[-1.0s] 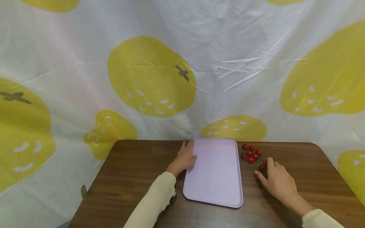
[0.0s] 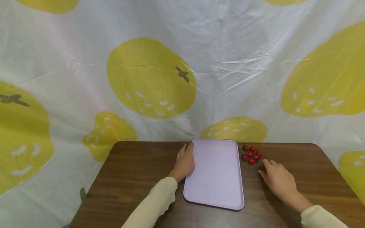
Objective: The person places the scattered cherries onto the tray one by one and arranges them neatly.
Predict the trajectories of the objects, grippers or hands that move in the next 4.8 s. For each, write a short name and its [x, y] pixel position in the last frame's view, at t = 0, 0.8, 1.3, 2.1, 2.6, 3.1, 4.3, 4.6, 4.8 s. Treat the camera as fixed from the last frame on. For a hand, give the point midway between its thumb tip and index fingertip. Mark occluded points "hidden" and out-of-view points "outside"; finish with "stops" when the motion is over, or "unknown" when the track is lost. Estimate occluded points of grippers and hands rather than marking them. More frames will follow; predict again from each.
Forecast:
red cherry: [258, 168] [250, 167] [226, 158] [210, 147] stops
right hand: [259, 166] [246, 165] [224, 157] [209, 148] [208, 146] [207, 146] [233, 151] [246, 154] [249, 157]

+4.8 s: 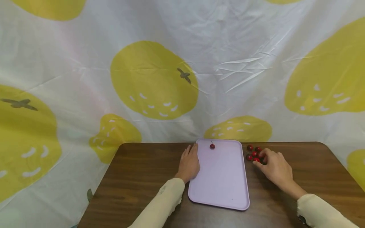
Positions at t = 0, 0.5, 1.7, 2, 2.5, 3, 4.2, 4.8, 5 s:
red cherry: [257, 160] [257, 160] [237, 153] [229, 150] [221, 147] stops
right hand: [254, 157] [251, 158] [234, 152] [227, 149] [219, 146] [218, 145] [240, 154] [265, 156] [265, 155]

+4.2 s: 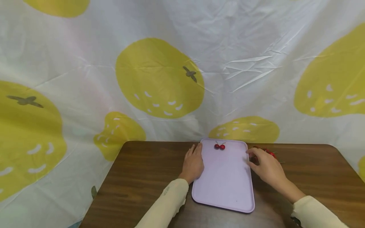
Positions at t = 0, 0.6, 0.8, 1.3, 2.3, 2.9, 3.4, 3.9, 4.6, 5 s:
red cherry: hidden [274, 160] [274, 159] [272, 157] [254, 152] [235, 146] [230, 146] stops
right hand: [246, 155] [272, 157] [271, 157] [268, 155] [250, 150] [233, 145] [228, 144] [226, 145] [225, 145] [235, 144]

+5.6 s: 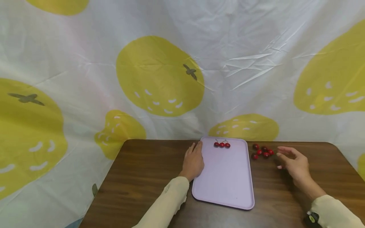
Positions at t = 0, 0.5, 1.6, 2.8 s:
red cherry: [271, 152] [271, 152] [271, 152] [222, 151]
right hand: [272, 148] [269, 149] [266, 148] [222, 149]

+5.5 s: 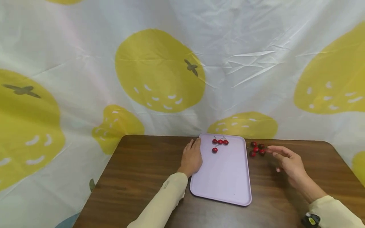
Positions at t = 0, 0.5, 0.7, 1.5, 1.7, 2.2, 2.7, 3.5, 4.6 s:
red cherry: [262, 152] [262, 152] [262, 152] [263, 154] [263, 155] [257, 148] [231, 148] [221, 150] [221, 150]
right hand: [265, 148] [262, 148] [259, 147] [258, 150] [260, 151] [253, 146] [230, 146] [220, 148] [227, 146]

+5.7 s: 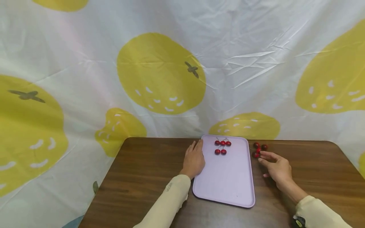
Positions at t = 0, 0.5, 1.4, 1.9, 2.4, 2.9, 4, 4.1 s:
dark red cherry: [256, 155] [255, 153] [254, 152] [255, 155] [250, 156] [234, 154] [229, 154] [228, 153]
right hand: [257, 153] [252, 149] [250, 149] [252, 152] [248, 153] [234, 152] [229, 151] [228, 151]

